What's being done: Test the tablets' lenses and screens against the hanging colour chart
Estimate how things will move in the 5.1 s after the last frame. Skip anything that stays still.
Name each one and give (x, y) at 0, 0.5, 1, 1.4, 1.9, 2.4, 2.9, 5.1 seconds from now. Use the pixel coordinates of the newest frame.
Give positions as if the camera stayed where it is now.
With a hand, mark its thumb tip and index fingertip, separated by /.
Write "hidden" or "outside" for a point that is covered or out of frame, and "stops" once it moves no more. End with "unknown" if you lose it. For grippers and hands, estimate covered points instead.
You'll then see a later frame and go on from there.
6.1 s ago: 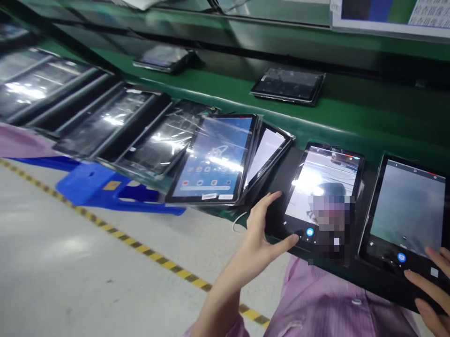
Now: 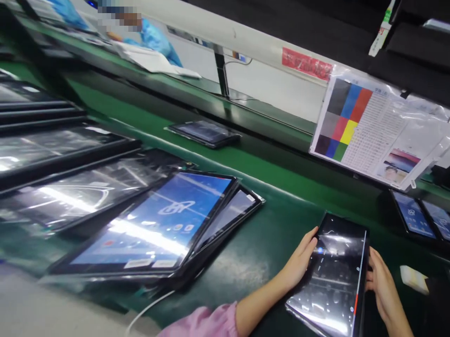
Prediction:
black tablet with one label: (332, 276) (336, 257) (360, 225) (394, 222) (406, 226) (400, 228) (393, 228) (331, 270)
left hand: (315, 238)/(318, 228) (310, 264)/(302, 227) unknown
right hand: (368, 250)/(362, 246) (374, 231)/(374, 219) (441, 235)/(406, 209) outside/(427, 214) outside/(434, 220) (412, 250)/(435, 225) (403, 250)/(427, 227) unknown

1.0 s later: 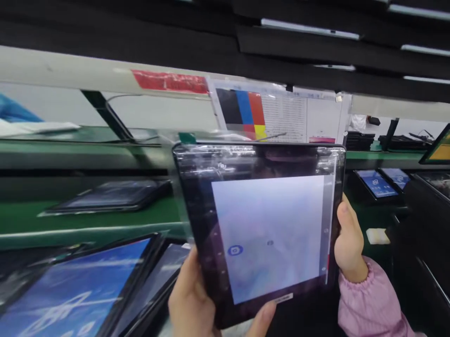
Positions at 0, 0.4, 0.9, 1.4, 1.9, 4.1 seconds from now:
black tablet with one label: (264, 229) (302, 209) (307, 209) (304, 213) (301, 215) (301, 274)
right hand: (340, 202)/(318, 190) (359, 197)/(340, 186) (356, 205)/(336, 191) (319, 227)/(332, 196) (315, 230)/(327, 200) unknown

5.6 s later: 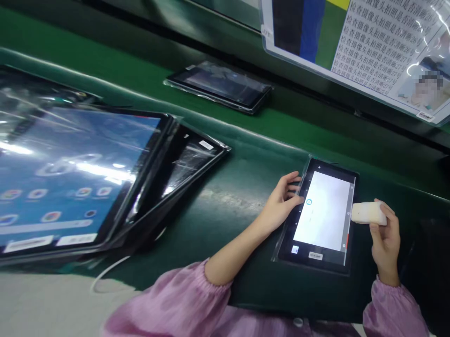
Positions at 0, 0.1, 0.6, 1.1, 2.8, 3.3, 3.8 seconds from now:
black tablet with one label: (320, 215) (321, 216) (333, 215) (377, 174) (383, 143) stops
black tablet in plastic film: (219, 86) (219, 86) (219, 86) (219, 86) (275, 114) (306, 117) (312, 119)
small white card: (368, 213) (369, 214) (392, 219) (381, 213) hidden hidden (373, 207)
left hand: (303, 198)/(298, 175) (303, 200)/(299, 176) (293, 265)/(288, 208) (324, 211)/(322, 171) (240, 112)/(212, 91) (278, 124)/(258, 98) (286, 129)/(292, 114)
right hand: (372, 222)/(377, 209) (372, 222)/(377, 210) (381, 218)/(391, 214) (379, 219)/(376, 204) unknown

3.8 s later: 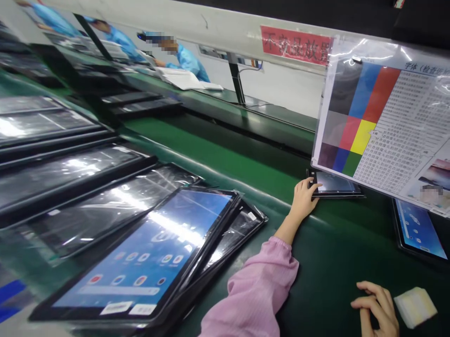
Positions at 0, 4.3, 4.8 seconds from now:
black tablet in plastic film: (336, 183) (433, 226) (433, 226)
left hand: (315, 198)/(321, 186) (351, 267)/(354, 264) (258, 240)/(265, 236)

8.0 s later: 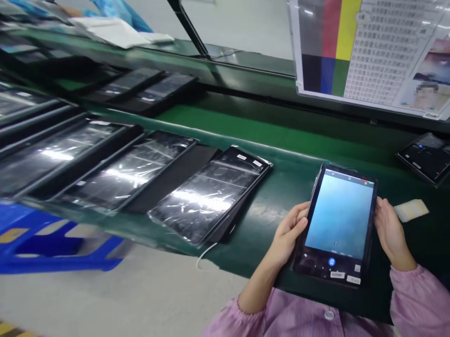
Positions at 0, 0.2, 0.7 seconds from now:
left hand: (309, 218)/(314, 206) (306, 222)/(312, 205) (310, 259)/(312, 203)

